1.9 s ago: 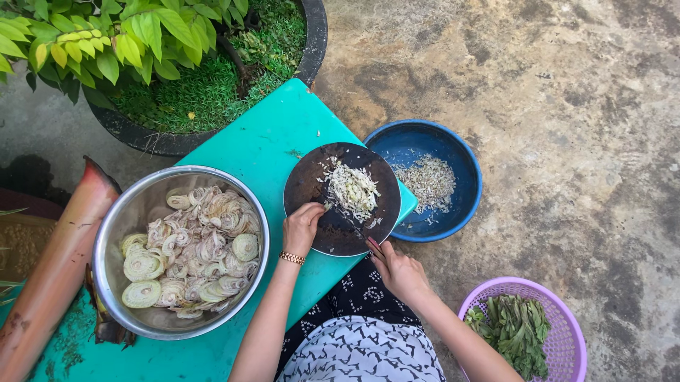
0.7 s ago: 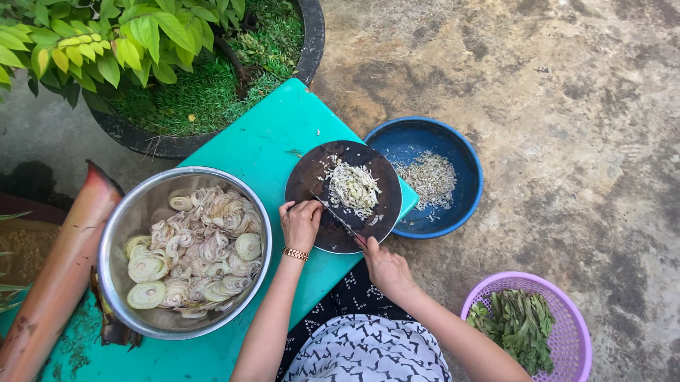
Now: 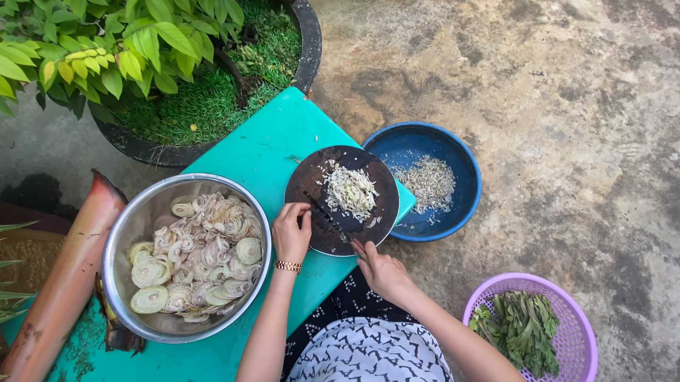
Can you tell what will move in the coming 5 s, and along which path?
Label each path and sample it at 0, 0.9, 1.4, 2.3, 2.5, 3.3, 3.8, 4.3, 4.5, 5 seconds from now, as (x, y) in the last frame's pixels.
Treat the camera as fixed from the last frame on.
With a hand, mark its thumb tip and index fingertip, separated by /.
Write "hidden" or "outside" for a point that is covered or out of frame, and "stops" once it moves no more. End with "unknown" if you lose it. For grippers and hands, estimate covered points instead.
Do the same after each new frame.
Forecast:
kitchen knife with dark blade and wooden handle: (337, 228) (349, 221) (344, 225) (338, 231) (338, 226) (349, 223) (379, 196) (382, 202) (382, 203) (355, 224)
left hand: (308, 212)/(307, 208) (319, 199)/(315, 196) (316, 216)/(316, 215) (316, 219)/(314, 215) (313, 221)/(313, 218) (318, 224)/(317, 221) (368, 215)/(367, 208) (347, 205)/(345, 203) (363, 213)/(360, 207) (319, 212)/(313, 204)
right hand: (360, 263)/(368, 253) (370, 256)/(377, 249) (363, 257)/(371, 249) (363, 261)/(368, 251) (358, 253)/(364, 244) (366, 256)/(373, 248) (389, 234)/(400, 228) (392, 240)/(403, 237) (391, 240)/(402, 236) (375, 259)/(381, 247)

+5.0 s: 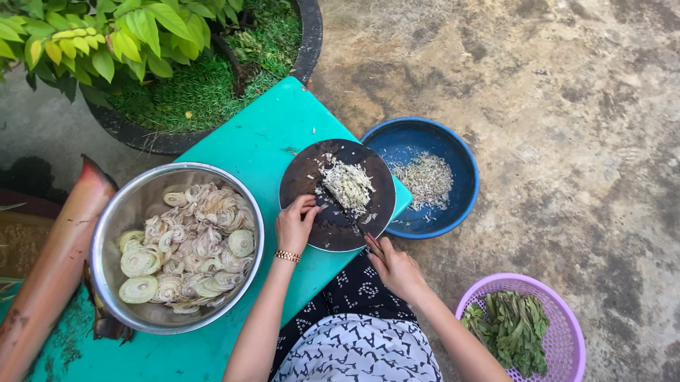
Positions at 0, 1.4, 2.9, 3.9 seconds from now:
kitchen knife with dark blade and wooden handle: (353, 221) (332, 214) (339, 209) (341, 208)
left hand: (317, 207)/(311, 199) (308, 224)/(306, 218) (213, 247)/(191, 236) (199, 268)/(194, 231)
right hand: (372, 257)/(379, 245) (346, 250)/(351, 238) (355, 240)/(365, 229) (361, 242)/(370, 230)

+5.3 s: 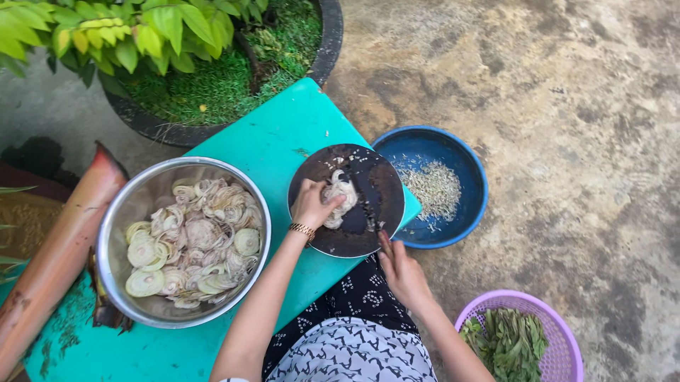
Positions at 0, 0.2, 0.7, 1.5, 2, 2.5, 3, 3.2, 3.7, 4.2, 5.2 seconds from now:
kitchen knife with dark blade and wooden handle: (371, 214) (361, 215) (352, 211) (352, 215) (353, 215) (349, 215) (366, 210) (376, 209) (381, 206) (373, 211) (370, 209)
handful of banana blossom slices: (339, 199) (341, 194) (340, 192) (346, 191) (347, 192) (347, 192) (340, 195) (343, 195) (353, 193) stops
left hand: (344, 198)/(323, 181) (337, 194)/(331, 183) (335, 198)/(334, 190) (335, 201)/(333, 191) (331, 199)/(333, 194) (333, 199)/(332, 193) (339, 207)/(317, 199) (343, 205)/(326, 191) (360, 196)/(353, 186) (358, 198)/(355, 195) (352, 197)/(351, 194)
right hand: (381, 255)/(388, 240) (373, 255)/(383, 248) (364, 246)/(372, 239) (369, 254)/(378, 249) (372, 252)/(378, 249) (366, 251)/(373, 247) (376, 244)/(387, 239) (386, 242)/(397, 237) (388, 244)/(400, 241) (387, 250)/(395, 244) (384, 245)/(394, 240)

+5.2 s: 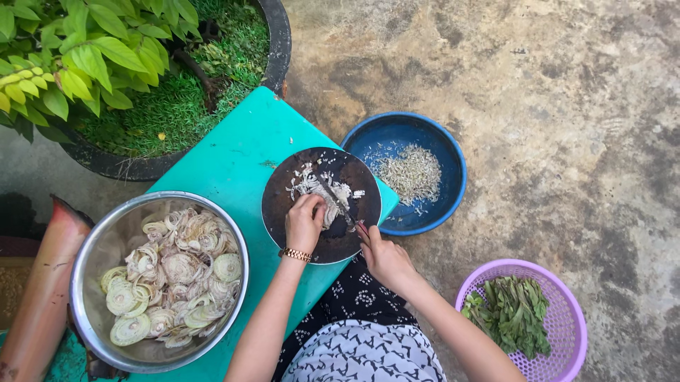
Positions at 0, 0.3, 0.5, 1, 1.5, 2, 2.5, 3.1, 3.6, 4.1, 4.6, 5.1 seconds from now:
kitchen knife with dark blade and wooden handle: (344, 212) (341, 214) (339, 207) (340, 219) (337, 202) (331, 204) (337, 219) (344, 215) (331, 208) (335, 209) (330, 214) (334, 224)
left hand: (323, 204)/(321, 201) (323, 205)/(322, 202) (324, 208)/(320, 204) (319, 209)/(316, 205) (318, 210)/(317, 209) (318, 212)/(318, 209) (317, 213)/(316, 210) (311, 216)/(313, 205) (315, 211)/(315, 206) (315, 210)/(312, 206) (313, 209)/(312, 206) (309, 213)/(309, 208)
right hand: (364, 245)/(373, 239) (361, 249)/(368, 245) (354, 242)/(362, 235) (368, 259)/(372, 244) (357, 235)/(364, 227) (361, 234)/(362, 228) (373, 248)/(375, 243) (368, 250)/(377, 240) (354, 244)/(361, 235) (357, 247)/(362, 235) (351, 246)/(358, 241) (358, 255)/(363, 249)

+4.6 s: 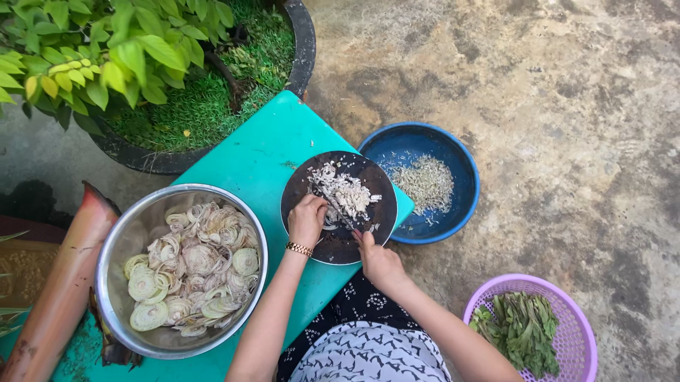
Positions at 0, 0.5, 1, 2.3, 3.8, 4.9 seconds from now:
kitchen knife with dark blade and wooden handle: (341, 214) (345, 224) (344, 224) (342, 228) (335, 226) (338, 214)
left hand: (325, 208)/(324, 205) (321, 212)/(321, 207) (319, 215)/(319, 207) (317, 214)/(318, 212) (311, 216)/(308, 216) (319, 215)/(310, 212)
right hand: (359, 246)/(367, 241) (366, 255)/(372, 249) (369, 256)/(375, 250) (366, 262)/(370, 250) (359, 258)/(365, 247) (360, 248)/(367, 239)

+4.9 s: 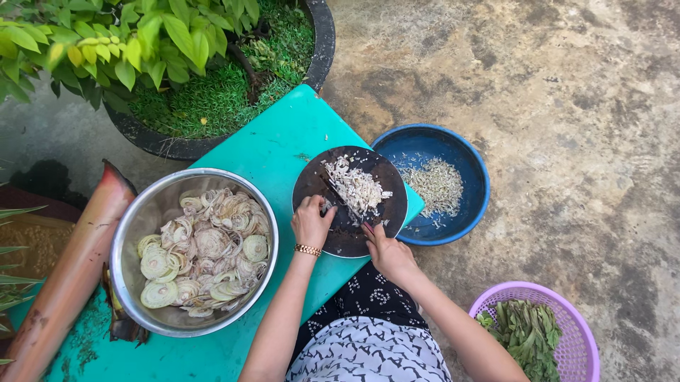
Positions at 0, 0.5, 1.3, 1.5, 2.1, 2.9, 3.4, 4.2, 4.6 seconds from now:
kitchen knife with dark blade and wooden handle: (350, 209) (351, 213) (347, 211) (346, 219) (369, 200) (341, 213) (349, 225) (355, 226) (356, 217)
left hand: (331, 209)/(322, 205) (331, 207)/(333, 204) (314, 207)/(314, 203) (316, 209)/(316, 206) (369, 230)/(364, 230) (320, 233)/(316, 231) (315, 188)/(314, 181) (342, 174)/(336, 166) (333, 209)/(324, 200)
right hand: (369, 244)/(377, 236) (368, 242)/(376, 237) (366, 245)/(374, 238) (363, 249)/(369, 241) (388, 237)/(400, 226) (357, 245)/(364, 237) (366, 259)/(373, 250) (375, 263)/(383, 254) (372, 254)/(383, 250)

